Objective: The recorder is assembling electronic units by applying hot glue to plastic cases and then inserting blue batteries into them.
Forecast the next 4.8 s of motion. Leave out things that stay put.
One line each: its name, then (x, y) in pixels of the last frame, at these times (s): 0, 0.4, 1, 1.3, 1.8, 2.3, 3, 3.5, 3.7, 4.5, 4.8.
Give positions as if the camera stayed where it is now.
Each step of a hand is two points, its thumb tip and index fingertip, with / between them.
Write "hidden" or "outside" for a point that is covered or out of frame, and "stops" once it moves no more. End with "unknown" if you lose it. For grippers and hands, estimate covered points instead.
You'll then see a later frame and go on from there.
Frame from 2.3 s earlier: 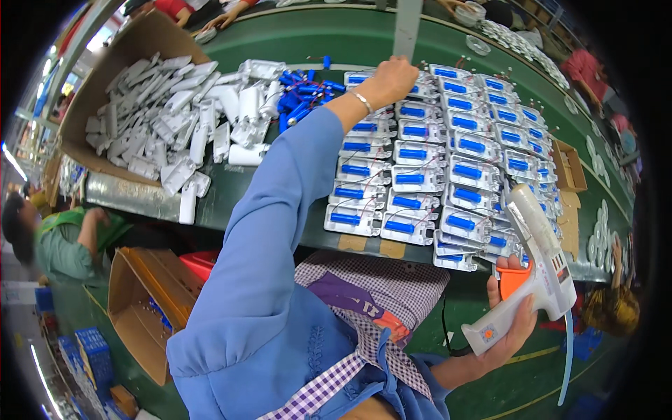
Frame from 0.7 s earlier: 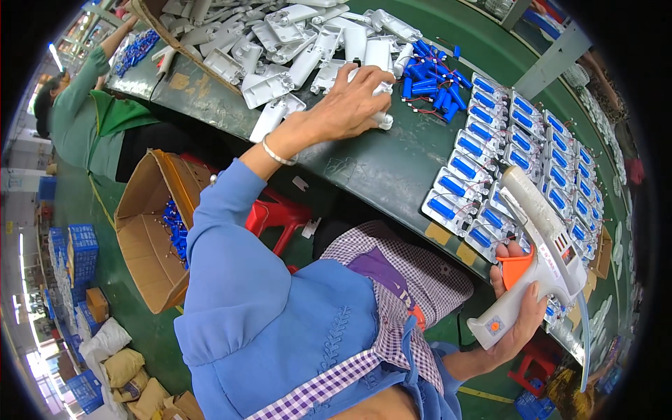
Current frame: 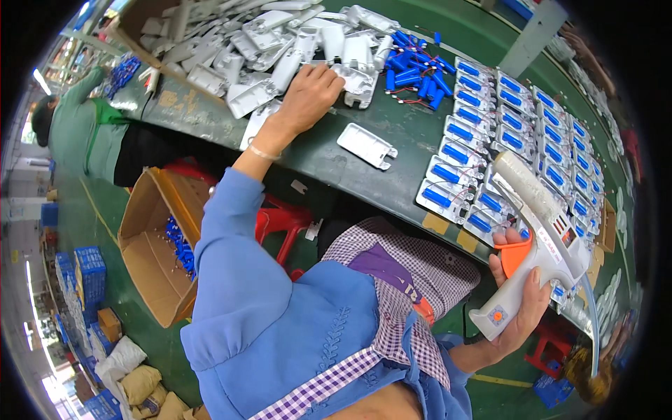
white hot glue gun with orange trigger: (548, 237) (544, 235) (540, 224) (541, 227) (523, 215) (459, 170) (475, 175) (478, 180) (478, 179) (488, 190) (484, 183)
white plastic case: (349, 78) (382, 128) (396, 141) stops
blue battery with wires: hidden hidden hidden (396, 71) (366, 85) (335, 129) (321, 141) (336, 137) (335, 135) (385, 135) (389, 140)
left hand: (332, 92)/(335, 89) (373, 143)/(373, 135) (399, 89)/(386, 84) (390, 86)/(384, 77) (362, 89)/(359, 82) (337, 134)/(329, 123) (323, 146)/(329, 125) (334, 144)/(325, 135) (334, 144)/(316, 140) (381, 138)/(381, 125) (387, 142)/(387, 130)
right hand: (536, 263)/(533, 235) (534, 259)/(527, 228) (530, 254)/(525, 226) (531, 257)/(526, 229) (512, 240)/(505, 214) (451, 191)/(444, 178) (467, 196)/(460, 187) (471, 199)/(462, 186) (477, 198)/(467, 182) (485, 213)/(473, 193) unknown

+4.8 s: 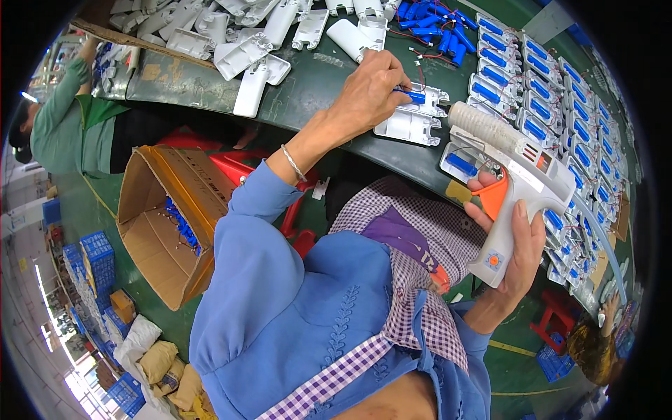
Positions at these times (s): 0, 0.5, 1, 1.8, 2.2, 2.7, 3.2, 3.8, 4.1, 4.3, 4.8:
white hot glue gun with orange trigger: (519, 157) (511, 144) (507, 135) (509, 137) (512, 142) (513, 148) (525, 156) (501, 165) (478, 159) (492, 166) (495, 173)
white plastic case: (351, 40) (351, 40) (351, 40) (351, 40) (351, 40) (351, 40) (349, 45) (346, 51) (349, 57) stops
left hand: (406, 98)/(406, 85) (409, 96)/(406, 84) (409, 95)/(409, 84) (409, 95)/(409, 84) (410, 95)/(409, 84) (410, 93)/(408, 83) (344, 40)/(363, 29) (327, 50)/(338, 43) (331, 64)/(340, 54) (333, 70)/(340, 57) (376, 48)/(375, 38)

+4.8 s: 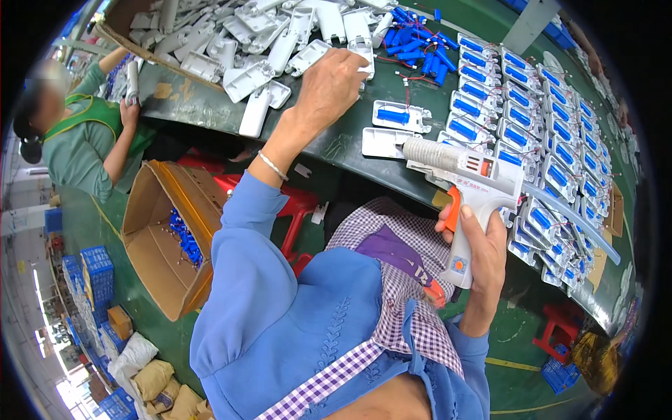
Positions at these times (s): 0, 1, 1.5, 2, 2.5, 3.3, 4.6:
white hot glue gun with orange trigger: (475, 178) (476, 185) (472, 182) (479, 180) (487, 193) (482, 187) (479, 178)
blue battery with wires: hidden (335, 10) (299, 115) (354, 113) (383, 136) (387, 138) (389, 137)
left hand: (365, 74)/(364, 65) (341, 11)/(331, 4) (302, 117)/(295, 105) (355, 123)/(352, 111) (381, 143)/(383, 130) (387, 142)/(384, 130) (389, 141)/(386, 129)
right hand: (467, 206)/(457, 193) (471, 208)/(455, 187) (468, 207)/(453, 184) (474, 206)/(460, 184) (482, 218)/(468, 194) (476, 211)/(464, 189) (471, 203)/(461, 189)

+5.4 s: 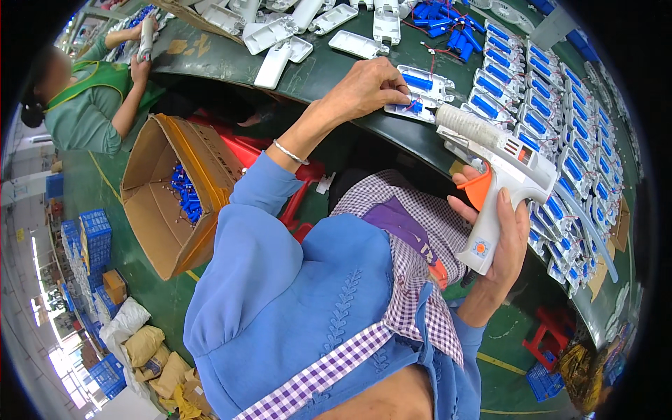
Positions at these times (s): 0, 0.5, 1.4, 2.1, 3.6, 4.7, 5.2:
white hot glue gun with orange trigger: (510, 164) (514, 168) (551, 187) (598, 248) (583, 203) (576, 203) (578, 216)
white plastic case: (357, 45) (357, 45) (357, 45) (357, 45) (372, 64) (423, 106) (423, 106)
white plastic case: (386, 25) (386, 25) (386, 25) (386, 25) (386, 42) (424, 78) (424, 78)
left hand: (407, 101)/(402, 89) (407, 92)/(406, 83) (411, 86)/(409, 83) (535, 85)/(531, 81) (372, 61)/(381, 56) (448, 42)/(424, 41) outside
right hand: (506, 187)/(490, 164) (512, 191)/(495, 165) (547, 215)/(533, 179) (586, 277)/(585, 240) (576, 231)/(567, 200) (570, 234)/(564, 205) (566, 239)/(563, 211)

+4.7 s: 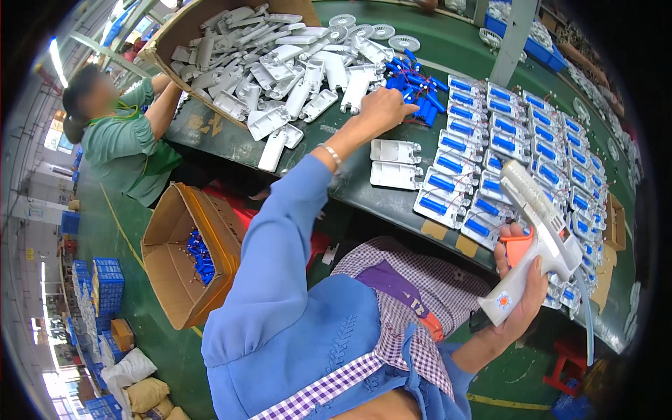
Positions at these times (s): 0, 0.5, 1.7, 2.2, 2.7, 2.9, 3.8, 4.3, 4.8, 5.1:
white hot glue gun with orange trigger: (543, 227) (549, 238) (443, 167) (468, 173) (467, 177) (468, 181) (466, 171) (475, 179) stops
blue battery with wires: hidden (410, 66) (333, 149) (364, 139) (393, 145) (392, 149) stops
blue battery with wires: hidden hidden hidden hidden hidden hidden hidden hidden (440, 103) (388, 75)
left hand: (419, 112)/(399, 114) (405, 58)/(401, 63) (337, 153)/(332, 146) (365, 143)/(360, 135) (392, 147)/(389, 138) (393, 152)/(390, 143) (392, 156)/(390, 148) (401, 122)/(397, 117) (440, 106)/(429, 104) (380, 70)/(382, 71)
right hand: (540, 256)/(534, 233) (538, 262)/(534, 239) (437, 188)/(432, 181) (461, 194)/(454, 186) (460, 198)/(453, 192) (462, 201)/(456, 195) (460, 192)/(453, 188) (468, 197)/(459, 188) (472, 203)/(461, 191) (472, 203)/(462, 190)

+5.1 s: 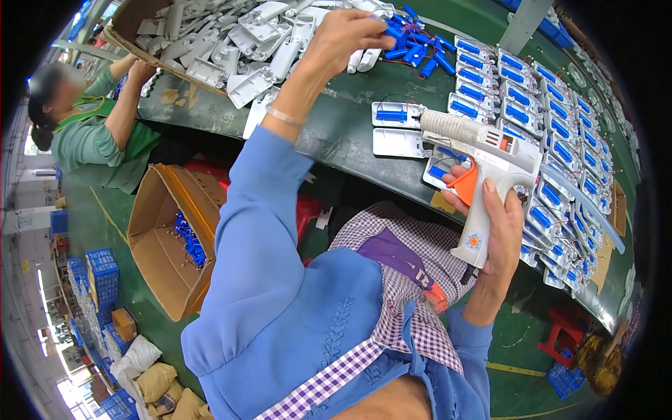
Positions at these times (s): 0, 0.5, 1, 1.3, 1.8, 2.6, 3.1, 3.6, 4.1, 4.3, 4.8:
white hot glue gun with orange trigger: (494, 154) (467, 163) (480, 169) (481, 172) (492, 182) (485, 177) (497, 181) (540, 197) (589, 240) (588, 246) (573, 230)
white plastic case: (401, 143) (401, 143) (401, 143) (401, 143) (401, 143) (401, 143) (402, 143) (406, 144) (510, 161) (515, 158) (518, 136)
white plastic case: (399, 114) (399, 114) (399, 114) (399, 114) (399, 114) (399, 114) (406, 115) (405, 119) (515, 140) (518, 140) (521, 116)
blue battery with wires: (392, 115) (392, 115) (392, 115) (392, 115) (392, 115) (392, 115) (397, 115) (397, 120) (448, 115) (469, 114) (519, 116)
blue battery with wires: (386, 29) (328, 115) (326, 117) (370, 118) (393, 140) (394, 140) (396, 142) (393, 143) (502, 154) (507, 151) (512, 134)
left hand: (378, 24)/(379, 25) (335, 112)/(324, 106) (330, 122)/(323, 113) (368, 124)/(363, 111) (392, 143)/(390, 132) (393, 143)/(392, 131) (396, 131)/(392, 122) (392, 128)/(389, 123) (501, 139)/(497, 136) (505, 137)/(505, 137) (474, 121)/(475, 111)
right hand: (488, 177)/(475, 160) (466, 191)/(453, 174) (472, 197)/(461, 185) (477, 196)/(466, 185) (485, 209)/(471, 196) (478, 202)/(468, 193) (492, 209)/(477, 188) (536, 225)/(519, 192) (583, 276)/(576, 235) (582, 278)/(574, 238) (569, 261)/(562, 226)

